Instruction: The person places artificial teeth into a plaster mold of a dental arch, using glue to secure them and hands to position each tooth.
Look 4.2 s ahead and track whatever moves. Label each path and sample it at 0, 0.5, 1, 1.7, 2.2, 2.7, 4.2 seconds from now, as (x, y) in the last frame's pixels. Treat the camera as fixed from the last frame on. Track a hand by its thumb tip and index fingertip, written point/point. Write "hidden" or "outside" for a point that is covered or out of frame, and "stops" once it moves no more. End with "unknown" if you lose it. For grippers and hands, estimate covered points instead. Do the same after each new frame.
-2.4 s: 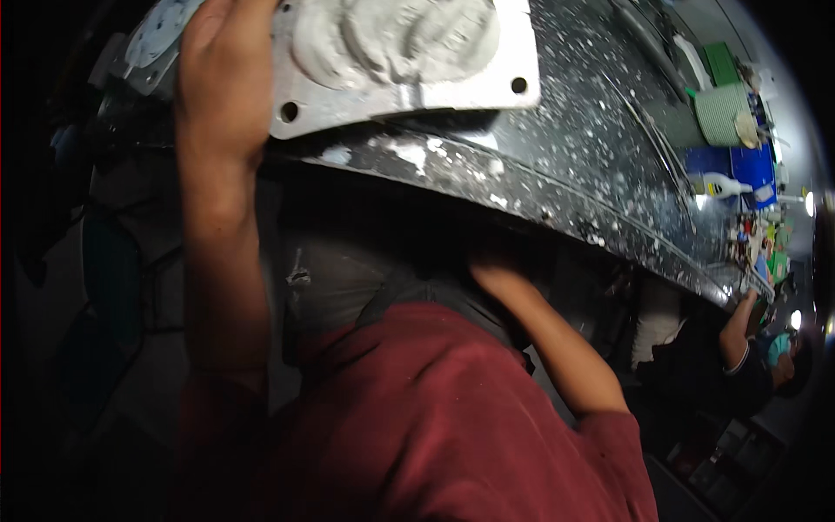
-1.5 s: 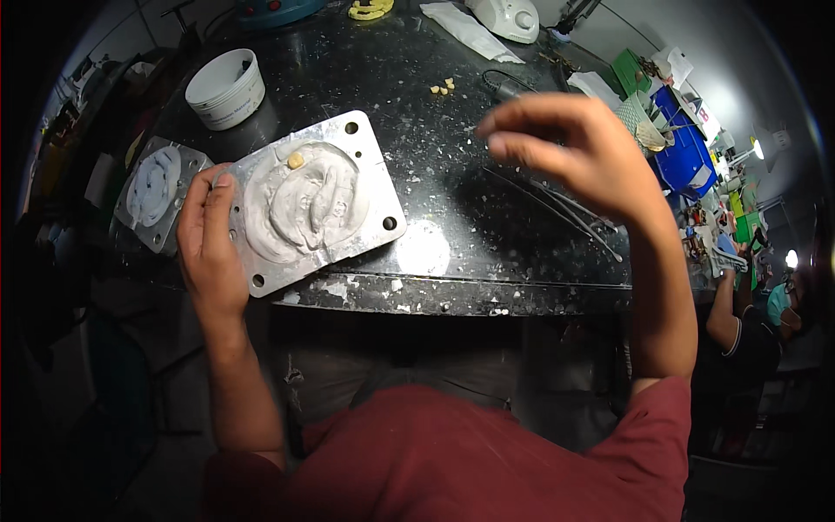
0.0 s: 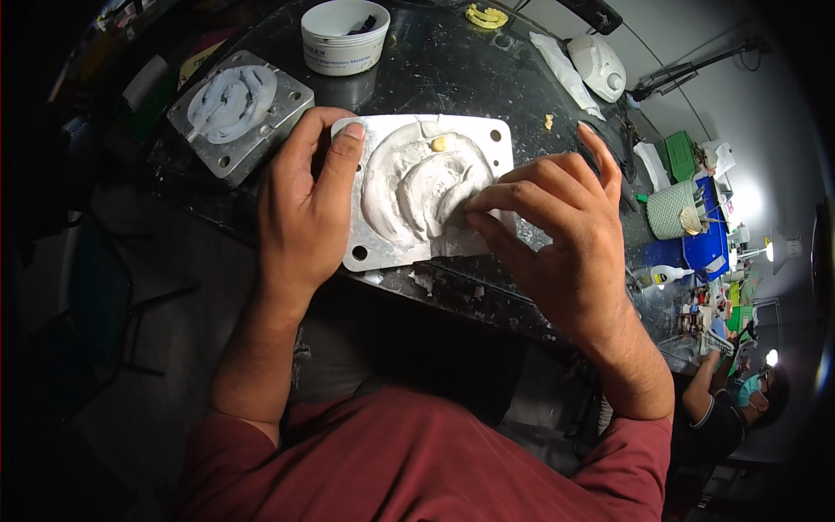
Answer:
left hand: (354, 125)/(356, 133) (359, 127)/(358, 133) (353, 125)/(361, 125) (292, 210)/(274, 111) (212, 263)/(229, 177) (216, 99)/(245, 80) (330, 360)/(330, 352)
right hand: (493, 222)/(486, 203) (504, 225)/(489, 202) (548, 290)/(545, 266) (565, 331)/(573, 322) (558, 335)/(572, 324) (577, 265)/(583, 264) (445, 404)/(451, 398)

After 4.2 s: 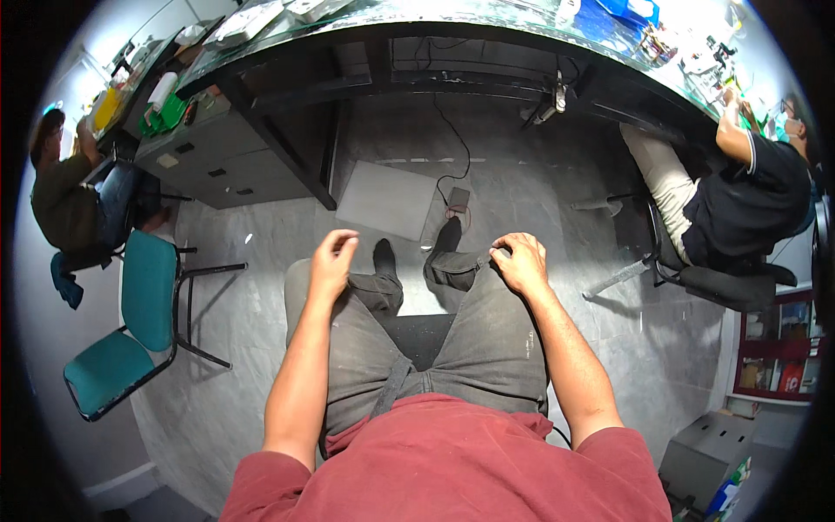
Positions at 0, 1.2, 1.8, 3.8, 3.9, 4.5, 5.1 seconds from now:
left hand: (351, 241)/(351, 238) (369, 273)/(367, 253) (352, 224)/(348, 217) (297, 232)/(302, 230) (297, 232)/(301, 231) (281, 232)/(281, 233) (290, 232)/(288, 226)
right hand: (491, 253)/(496, 247) (492, 225)/(500, 226) (448, 195)/(461, 193) (517, 264)/(516, 272) (513, 266)/(513, 273) (447, 275)/(452, 283) (480, 264)/(482, 268)

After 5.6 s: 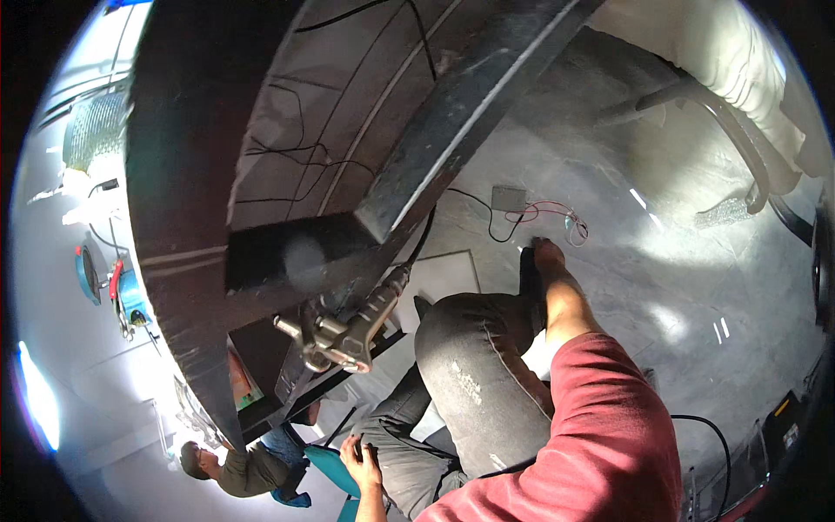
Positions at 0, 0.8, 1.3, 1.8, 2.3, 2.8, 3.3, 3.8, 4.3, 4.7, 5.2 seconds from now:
small yellowish artificial tooth: hidden hidden hidden hidden hidden hidden hidden hidden (175, 448) (161, 425) (165, 425)
left hand: (365, 448)/(358, 440) (360, 447)/(352, 439) (455, 457)/(434, 423) (498, 449)/(492, 422) (455, 391)/(462, 363) (444, 372)/(435, 338) (434, 372)/(413, 335) (240, 517)/(206, 486) (222, 450)/(181, 424) (224, 450)/(170, 422) (226, 450)/(172, 423)
right hand: (534, 248)/(533, 241) (543, 239)/(546, 238) (548, 256)/(550, 253) (580, 261)/(583, 257) (548, 222)/(547, 213) (527, 201)/(525, 193) (523, 218)/(517, 199) (403, 438)/(377, 442) (183, 440)/(168, 444) (163, 414)/(156, 414) (167, 419)/(165, 412)

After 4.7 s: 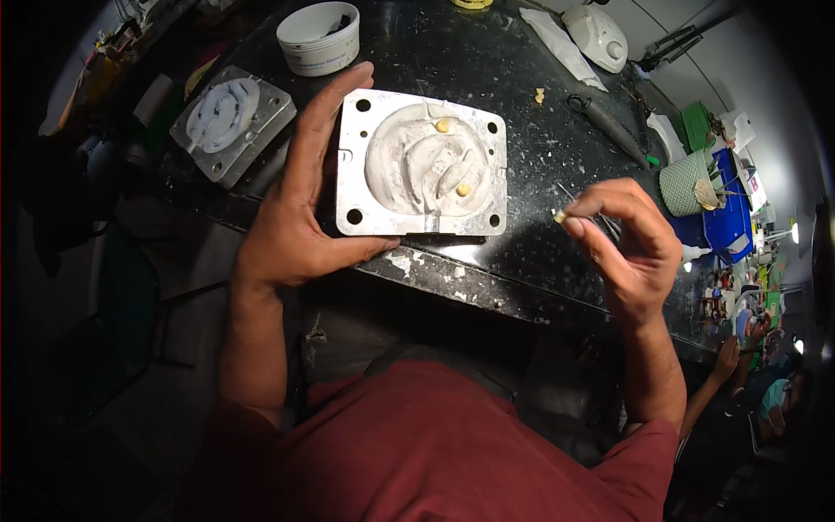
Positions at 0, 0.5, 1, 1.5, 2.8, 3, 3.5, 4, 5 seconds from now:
small yellowish artificial tooth: (463, 189) (463, 189) (463, 189) (463, 189) (463, 189) (462, 194) (514, 153) (548, 128) (548, 128)
small yellowish artificial tooth: (560, 217) (473, 145) (453, 158) (443, 166) (432, 172) stops
small yellowish artificial tooth: hidden hidden hidden hidden (540, 100) (540, 100) (540, 100) (522, 109) (460, 142)
left hand: (392, 247)/(352, 74) (392, 249)/(360, 84) (385, 247)/(372, 88) (386, 244)/(378, 89) (386, 249)/(370, 88) (383, 247)/(368, 91) (382, 245)/(367, 90) (379, 246)/(375, 90) (373, 248)/(372, 86)
right hand: (570, 225)/(574, 211) (484, 152)/(483, 138) (469, 165)/(467, 146) (466, 167)/(458, 146) (548, 154)/(551, 140) (475, 214)/(490, 185) (557, 123)/(560, 117) (546, 102)/(544, 92) (477, 156)/(472, 134)

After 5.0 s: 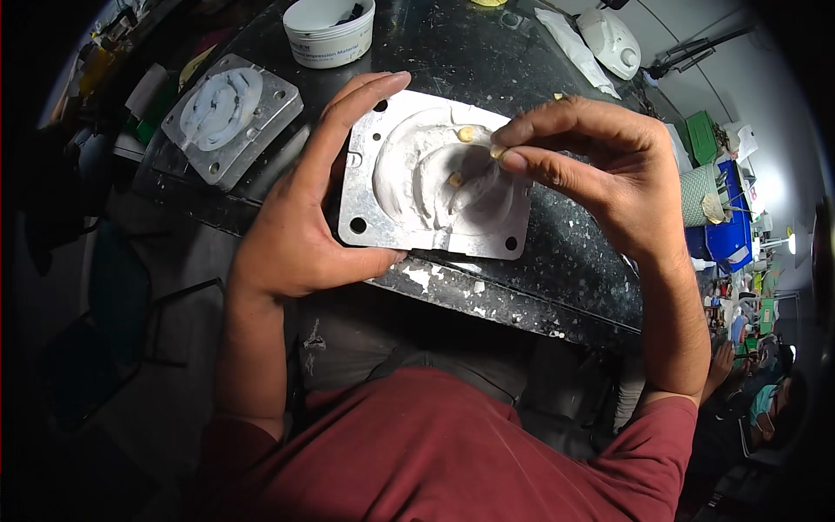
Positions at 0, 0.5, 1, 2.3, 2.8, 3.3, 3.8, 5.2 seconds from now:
small yellowish artificial tooth: (497, 151) (526, 179) (506, 160) (483, 168) (471, 191) stops
left hand: (389, 259)/(396, 80) (398, 261)/(385, 84) (412, 234)/(377, 71) (413, 240)/(384, 74) (392, 237)/(386, 68) (362, 187)/(373, 62) (422, 202)/(369, 70) (364, 161)/(347, 74)
right hand: (512, 168)/(506, 143) (533, 188)/(527, 166) (516, 176)/(519, 155) (518, 162)/(503, 154) (559, 141)/(548, 129) (545, 193)/(531, 159) (541, 207)/(531, 165) (564, 95)/(569, 93)

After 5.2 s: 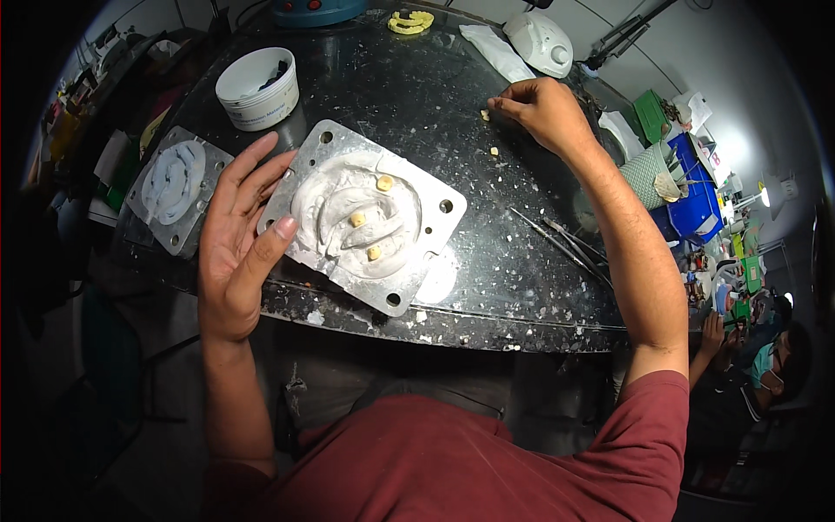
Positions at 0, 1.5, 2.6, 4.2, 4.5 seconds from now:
metal flask with white plaster mold: (361, 215) (363, 217) (364, 223) (378, 222) (383, 204)
small yellowish artificial tooth: (491, 106) (412, 182) (413, 194) (368, 185) (398, 147)
left hand: (292, 220)/(273, 139) (303, 238)/(265, 142) (317, 255)/(271, 149) (309, 210)/(307, 158) (313, 174)/(325, 150)
right hand: (496, 108)/(502, 105) (426, 179)/(429, 167) (423, 190)/(417, 160) (387, 189)/(371, 167) (401, 149)/(403, 140)

